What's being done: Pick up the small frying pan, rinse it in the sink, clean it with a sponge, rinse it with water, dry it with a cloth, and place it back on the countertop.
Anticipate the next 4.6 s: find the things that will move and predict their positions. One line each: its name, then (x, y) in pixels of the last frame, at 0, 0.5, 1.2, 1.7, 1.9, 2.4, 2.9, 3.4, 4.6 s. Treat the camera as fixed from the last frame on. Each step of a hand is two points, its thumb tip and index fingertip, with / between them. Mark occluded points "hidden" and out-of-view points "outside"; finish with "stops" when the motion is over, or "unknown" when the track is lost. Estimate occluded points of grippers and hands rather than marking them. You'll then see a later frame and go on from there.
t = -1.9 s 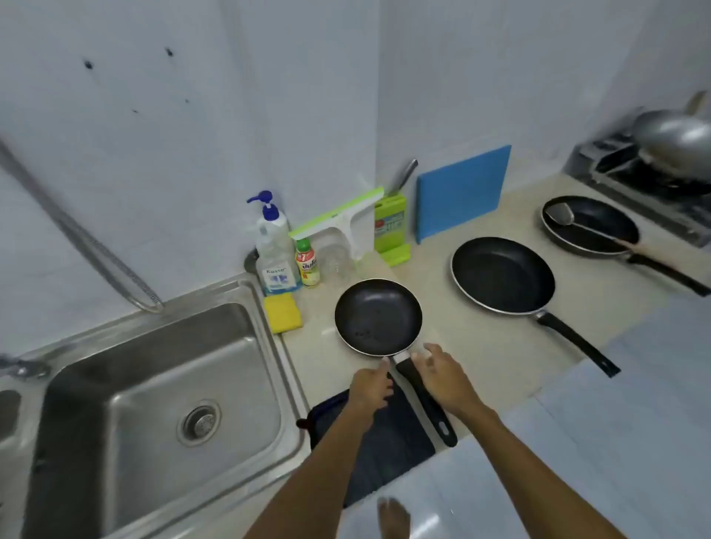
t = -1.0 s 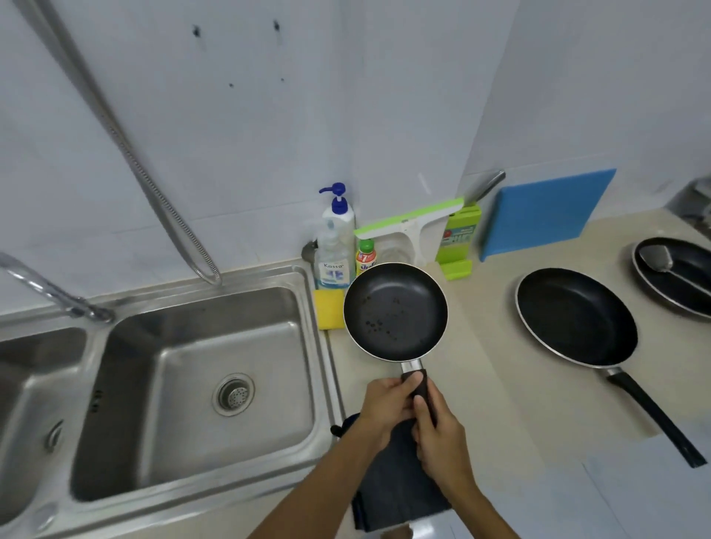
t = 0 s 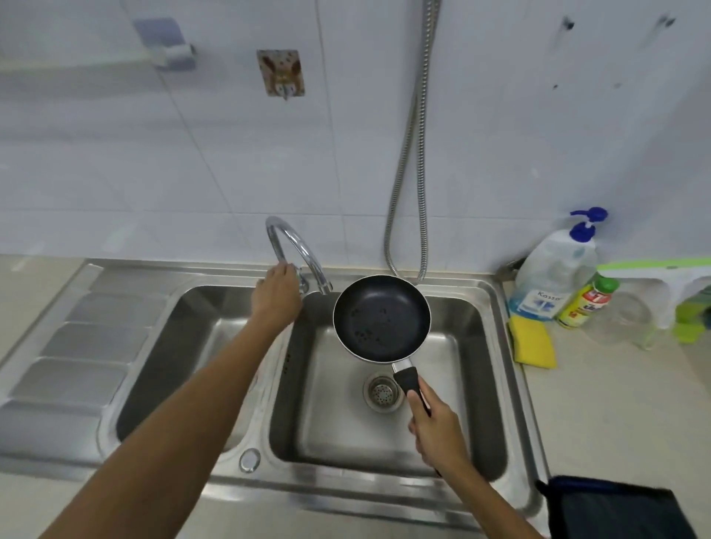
small black frying pan: (382, 319) (366, 329) (360, 339) (369, 331) (369, 332) (360, 324) (366, 332) (375, 330) (391, 333)
yellow sponge: (532, 342) (532, 342) (532, 342) (532, 342) (532, 342) (532, 342) (527, 330) (513, 338) (370, 323)
left hand: (294, 293)/(291, 277) (289, 291)/(289, 280) (285, 301)/(286, 293) (302, 296)/(300, 271) (331, 346)/(324, 344) (403, 362)/(410, 390) (415, 375)/(412, 390) (405, 383)/(396, 398) (392, 399)/(379, 407)
right hand: (411, 391)/(410, 367) (397, 399)/(396, 374) (390, 407)/(391, 384) (399, 397)/(399, 375) (400, 401)/(396, 381) (401, 397)/(387, 386) (516, 343)/(534, 334) (513, 349)/(524, 335) (388, 339)/(369, 319)

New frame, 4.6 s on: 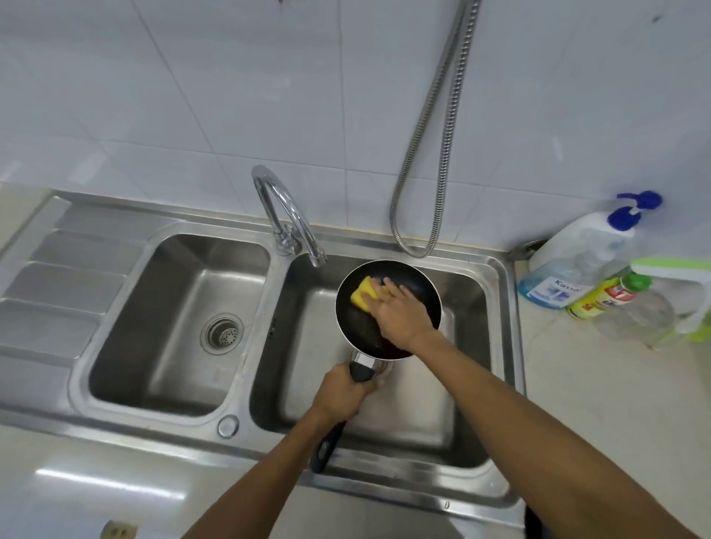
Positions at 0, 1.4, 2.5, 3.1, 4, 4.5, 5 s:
small black frying pan: (388, 310) (390, 304) (390, 312) (360, 298) (365, 322) (350, 325) (348, 324)
yellow sponge: (366, 293) (358, 292) (390, 292) (370, 309) (413, 308) stops
left hand: (381, 380)/(366, 387) (367, 374)/(362, 378) (378, 376)/(363, 383) (346, 368)/(331, 369) (357, 392)/(341, 394) (349, 394)/(333, 398) (350, 393)/(334, 398)
right hand: (383, 315)/(365, 291) (342, 300)/(357, 289) (375, 304)/(393, 290) (350, 321)/(371, 304) (415, 305)/(406, 297) (417, 302)/(423, 332) (409, 307)/(413, 317)

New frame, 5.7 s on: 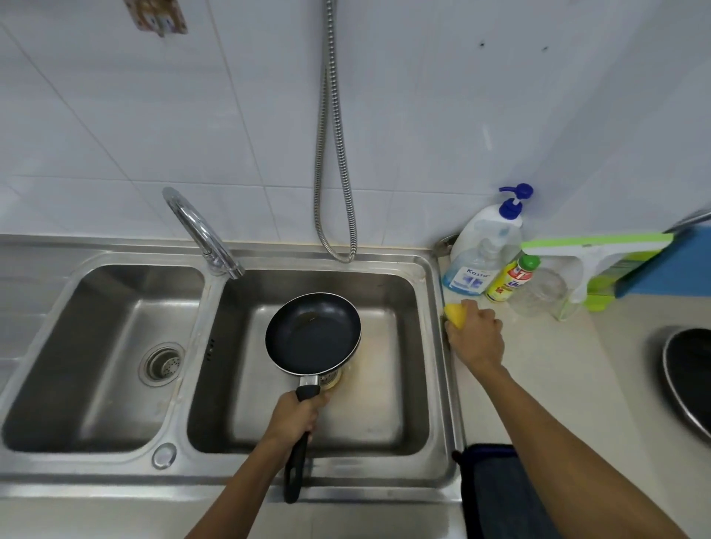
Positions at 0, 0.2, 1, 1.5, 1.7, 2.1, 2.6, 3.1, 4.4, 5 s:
small black frying pan: (313, 335) (316, 333) (283, 314) (287, 301) (296, 309) (276, 315) (283, 324) (290, 326) (293, 319) (295, 325)
yellow sponge: (455, 316) (460, 308) (467, 324) stops
left hand: (330, 398)/(317, 407) (336, 389)/(326, 403) (301, 351)/(319, 358) (263, 350)/(260, 364) (226, 295)/(218, 283) (214, 274)/(218, 260) (209, 314)/(217, 301) (206, 314)/(219, 295) (202, 283)/(193, 268) (229, 296)/(224, 282)
right hand: (446, 323)/(468, 308) (435, 321)/(457, 302) (313, 369)/(308, 358) (318, 366)/(322, 354) (324, 377)/(336, 359) (315, 387)/(326, 361) (321, 389)/(330, 367) (330, 391)/(337, 368) (334, 382)/(344, 375) (345, 378)/(358, 372)

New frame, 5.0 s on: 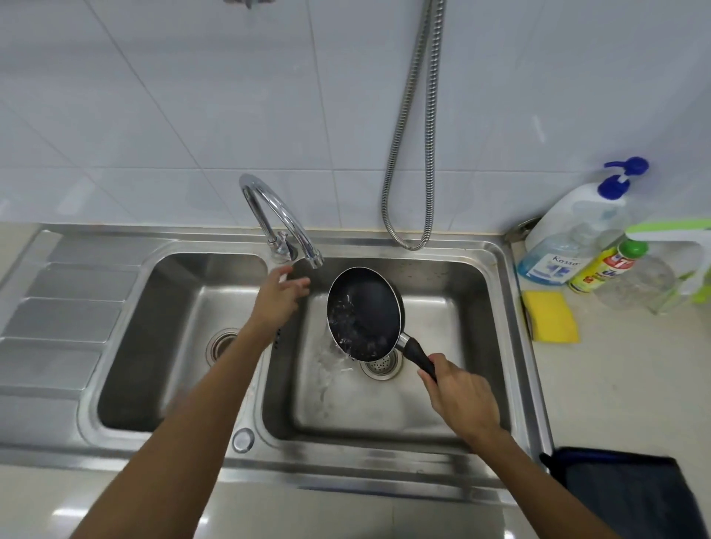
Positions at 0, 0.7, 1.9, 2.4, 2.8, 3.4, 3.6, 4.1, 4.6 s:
small black frying pan: (364, 315) (390, 293) (377, 291) (393, 304) (408, 323) (393, 319) (376, 318) (380, 319) (376, 308)
dark blue cloth: (628, 495) (628, 495) (628, 495) (650, 537) (646, 515) (617, 491) (571, 461) (389, 373) (379, 373)
left hand: (300, 285)/(293, 270) (399, 358)/(398, 354) (425, 349)/(431, 358) (406, 367)/(408, 378) (420, 391)/(417, 409) (395, 393)/(388, 408) (377, 392)/(369, 404) (362, 406)/(351, 409) (357, 398)/(346, 397)
right hand: (420, 371)/(433, 366) (466, 379)/(462, 363) (440, 384)/(443, 361) (580, 511)/(632, 477) (601, 494)/(607, 467) (588, 472)/(591, 459) (590, 452)/(592, 438) (361, 352)/(357, 341) (362, 347)/(366, 321)

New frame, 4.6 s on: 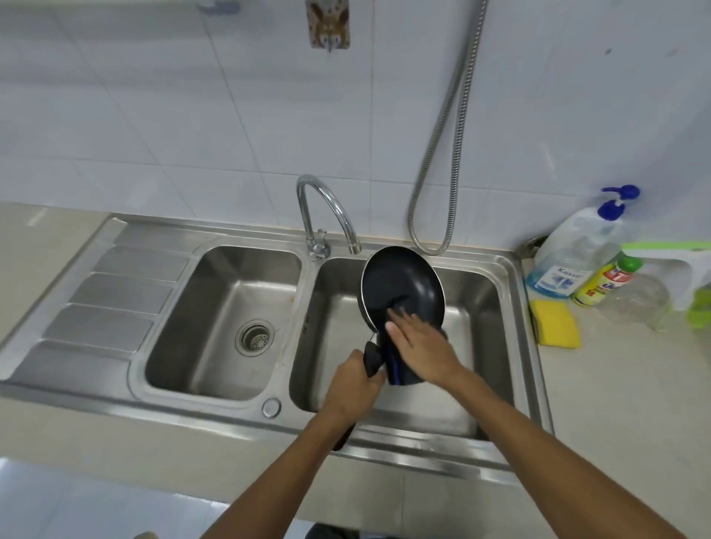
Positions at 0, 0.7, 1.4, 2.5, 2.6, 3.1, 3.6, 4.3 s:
small black frying pan: (402, 293) (410, 287) (406, 285) (417, 293) (407, 289) (423, 299) (411, 293) (432, 306)
dark blue cloth: (402, 347) (408, 284) (444, 300) (444, 277) (442, 294) (429, 261) (495, 311) (421, 302)
left hand: (381, 369)/(370, 369) (398, 357)/(387, 364) (407, 340)/(414, 348) (405, 351)/(397, 375) (402, 344)/(396, 372) (404, 358)/(391, 375) (383, 356)/(370, 350) (388, 363)/(371, 363)
right hand: (387, 327)/(390, 308) (399, 296)/(405, 272) (440, 309)/(438, 290) (437, 247)/(432, 253) (439, 276)/(436, 267) (427, 236)/(421, 239) (515, 284)/(496, 281) (423, 305)/(419, 291)

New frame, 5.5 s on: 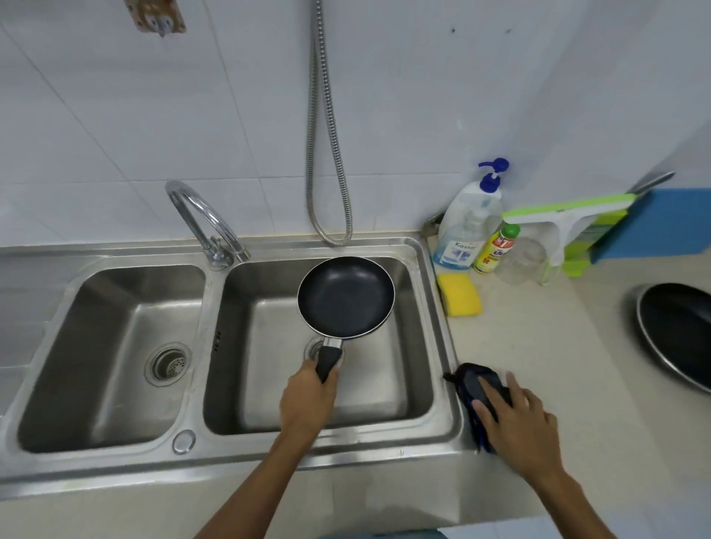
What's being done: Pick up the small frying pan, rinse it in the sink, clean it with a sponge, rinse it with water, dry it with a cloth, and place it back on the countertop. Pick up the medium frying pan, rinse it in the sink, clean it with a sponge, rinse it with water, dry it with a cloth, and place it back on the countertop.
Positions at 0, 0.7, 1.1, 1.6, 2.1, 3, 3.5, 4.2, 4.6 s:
small black frying pan: (345, 298) (357, 288) (383, 318) (539, 326) (551, 336) (552, 331) stops
dark blue cloth: (480, 397) (491, 412) stops
left hand: (334, 366)/(320, 377) (374, 362)/(382, 363) (434, 407)/(434, 403) (598, 441)/(590, 426) (621, 440)/(620, 425) (611, 427)/(591, 416) (681, 435)/(655, 407) outside outside
right hand: (477, 404)/(487, 392) (391, 385)/(387, 365) (428, 418)/(425, 391) (604, 437)/(593, 419) (625, 438)/(603, 414) (613, 432)/(597, 409) (707, 425)/(695, 402) outside outside

